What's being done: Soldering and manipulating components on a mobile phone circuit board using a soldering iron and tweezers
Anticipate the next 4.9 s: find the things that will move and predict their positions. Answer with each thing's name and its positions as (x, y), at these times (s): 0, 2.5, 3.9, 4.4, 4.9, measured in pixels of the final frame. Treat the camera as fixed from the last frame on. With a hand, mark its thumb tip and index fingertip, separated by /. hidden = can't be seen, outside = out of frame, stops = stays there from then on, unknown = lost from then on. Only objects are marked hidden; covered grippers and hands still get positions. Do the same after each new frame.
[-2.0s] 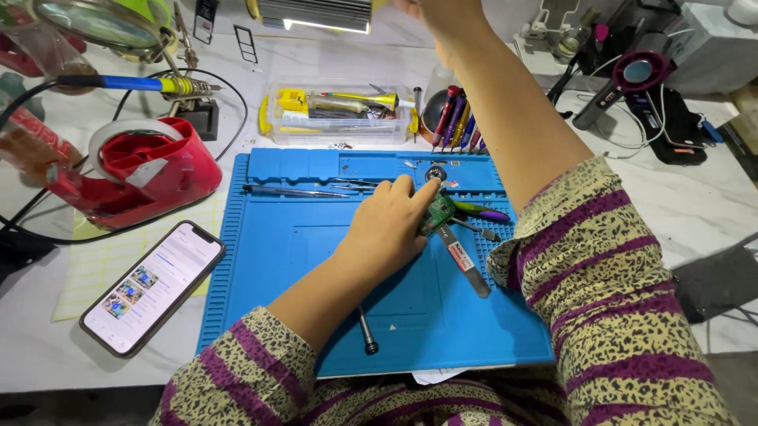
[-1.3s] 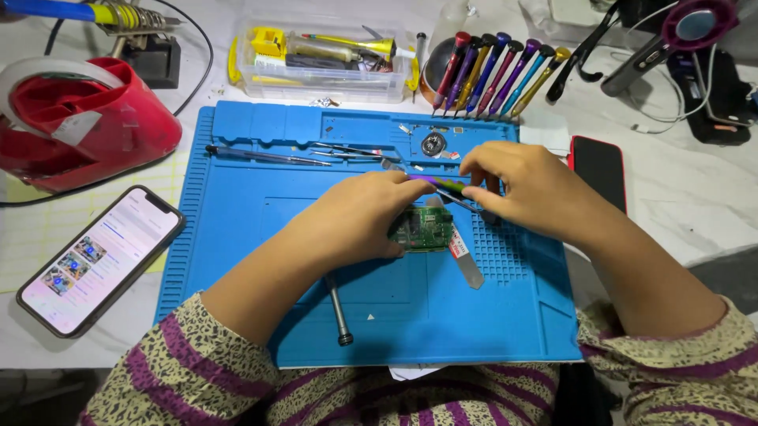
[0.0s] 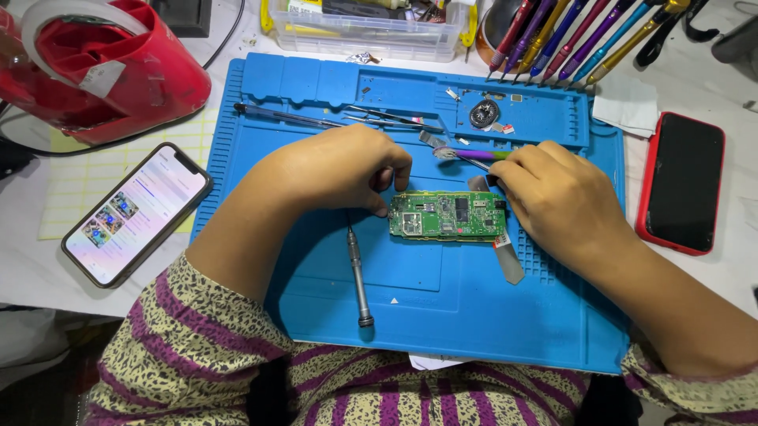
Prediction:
green phone circuit board: (448, 217) (412, 210) stops
left hand: (377, 219)/(390, 193) (429, 125)/(432, 76) unknown
right hand: (502, 176)/(497, 171) (508, 161)/(507, 157) (495, 173)/(494, 170) (493, 180)/(492, 166) (491, 165)/(493, 164)

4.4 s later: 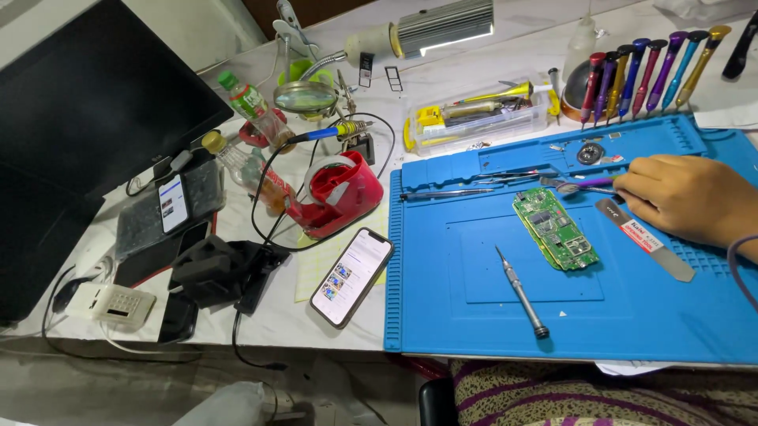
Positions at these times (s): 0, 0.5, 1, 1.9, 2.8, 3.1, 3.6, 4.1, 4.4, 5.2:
blue and black soldering iron: hidden hidden hidden (418, 247) (623, 301) (653, 308) (637, 259) (532, 261) (465, 256) (503, 258)
right hand: (627, 197)/(621, 187) (619, 186)/(622, 185) (633, 189)/(630, 186) (640, 198)/(639, 195) (685, 328)/(663, 321) (658, 356)/(618, 343) (680, 314)/(628, 298) (676, 242)/(671, 254) (668, 152)/(663, 158) (622, 217)/(621, 221)

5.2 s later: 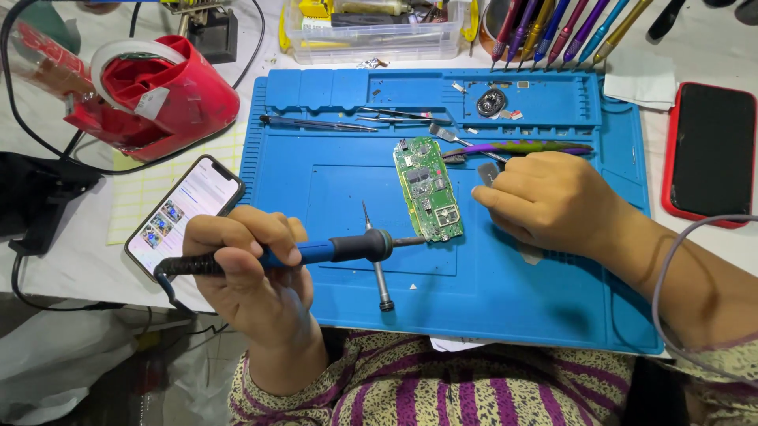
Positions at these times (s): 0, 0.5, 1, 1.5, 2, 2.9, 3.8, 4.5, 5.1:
blue and black soldering iron: (310, 252) (241, 250) (280, 225) (291, 232) (278, 246) (292, 247) (282, 243) (284, 237) (328, 234)
curved metal tweezers: (394, 115) (394, 115) (394, 115) (394, 115) (394, 115) (394, 115) (391, 115) (555, 45) (521, 164)
purple and green toothbrush: (519, 149) (519, 149) (505, 129) (525, 115) (530, 124) stops
left hand: (224, 256)/(249, 254) (161, 280)/(163, 282) (196, 243)/(222, 230) (224, 240)/(238, 240) (212, 251)/(228, 253) (216, 242)/(230, 245) (205, 263)/(221, 252) (212, 253)/(233, 246) (272, 239)/(282, 238)
right hand: (487, 192)/(485, 196) (485, 189)/(482, 188) (521, 141)/(523, 120) (535, 136)/(538, 114) (503, 161)/(498, 152) unknown

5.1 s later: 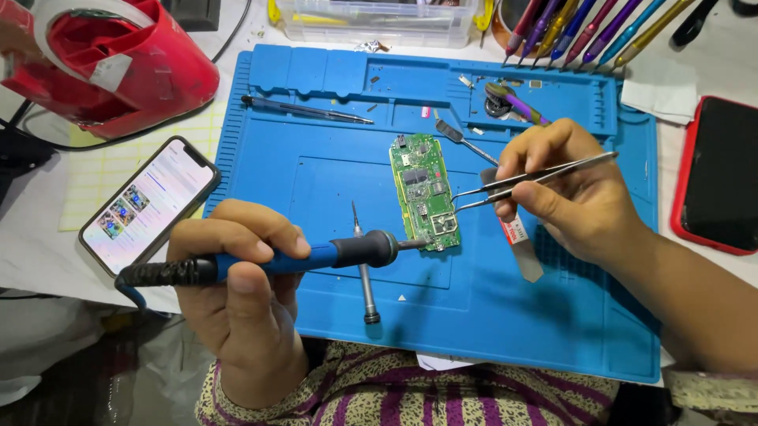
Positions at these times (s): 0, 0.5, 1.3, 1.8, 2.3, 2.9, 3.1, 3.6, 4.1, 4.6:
blue and black soldering iron: (310, 257) (316, 258) (328, 259) (333, 258) stops
curved metal tweezers: (535, 178) (495, 214) stops
left hand: (238, 266)/(254, 256) (247, 264)/(262, 263) (269, 267)/(279, 261) (278, 264)/(287, 263) (282, 268)/(288, 261) stops
right hand: (517, 192)/(529, 172) (481, 237)/(483, 220) stops

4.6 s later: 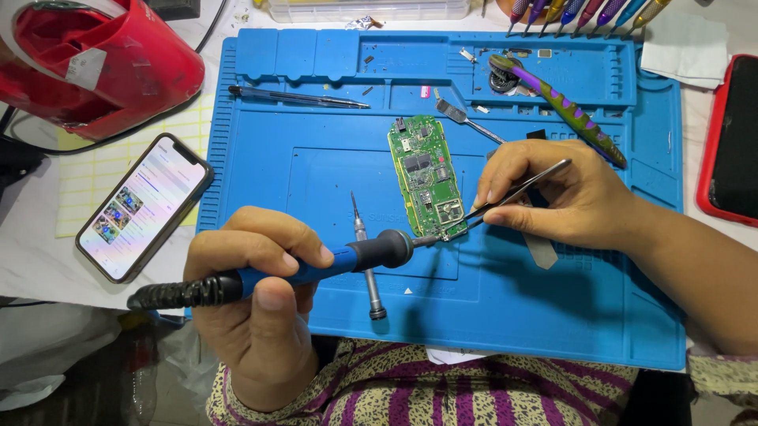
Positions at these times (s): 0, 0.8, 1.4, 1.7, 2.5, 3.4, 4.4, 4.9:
blue and black soldering iron: (332, 259) (330, 260) (332, 261) (334, 261) (331, 262) (329, 262) (328, 266) (301, 266)
curved metal tweezers: (509, 196) (509, 196) (510, 196) (509, 196) (509, 196) (509, 197) (509, 197) (523, 180)
left hand: (266, 278)/(279, 267) (264, 277)/(276, 267) (264, 280)/(278, 269) (269, 282)/(282, 269) (262, 282)/(278, 271) (264, 281)/(277, 268) (266, 281)/(280, 270) (217, 293)/(233, 278)
right hand: (487, 221)/(490, 208) (487, 221)/(490, 208) (487, 221)/(491, 207) (486, 220)/(491, 208) (485, 219)/(492, 209) (485, 219)/(493, 206) (486, 219)/(492, 209) (506, 204)/(514, 182)

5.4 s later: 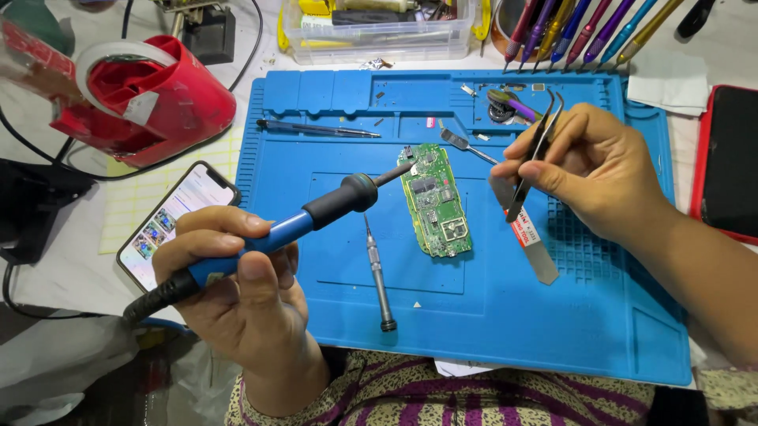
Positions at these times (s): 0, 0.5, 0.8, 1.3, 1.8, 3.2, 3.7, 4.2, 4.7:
blue and black soldering iron: (284, 232) (248, 241) (254, 226) (325, 271) (331, 287) (357, 288) (360, 288) stops
curved metal tweezers: (535, 154) (519, 142) (519, 139) (535, 146) (489, 219) (477, 239) stops
left hand: (251, 254)/(227, 249) (177, 262)/(170, 263) (216, 252)/(179, 238) (266, 311)/(274, 270) (260, 322)/(276, 299) (306, 340)/(313, 306) (307, 338)/(317, 305) (318, 332)/(324, 305) (320, 332)/(322, 304)
right hand: (529, 171)/(555, 167) (517, 168)/(521, 140) (515, 169)/(517, 136) (516, 157)/(520, 127) (496, 229)/(483, 212) (491, 242)/(486, 234) stops

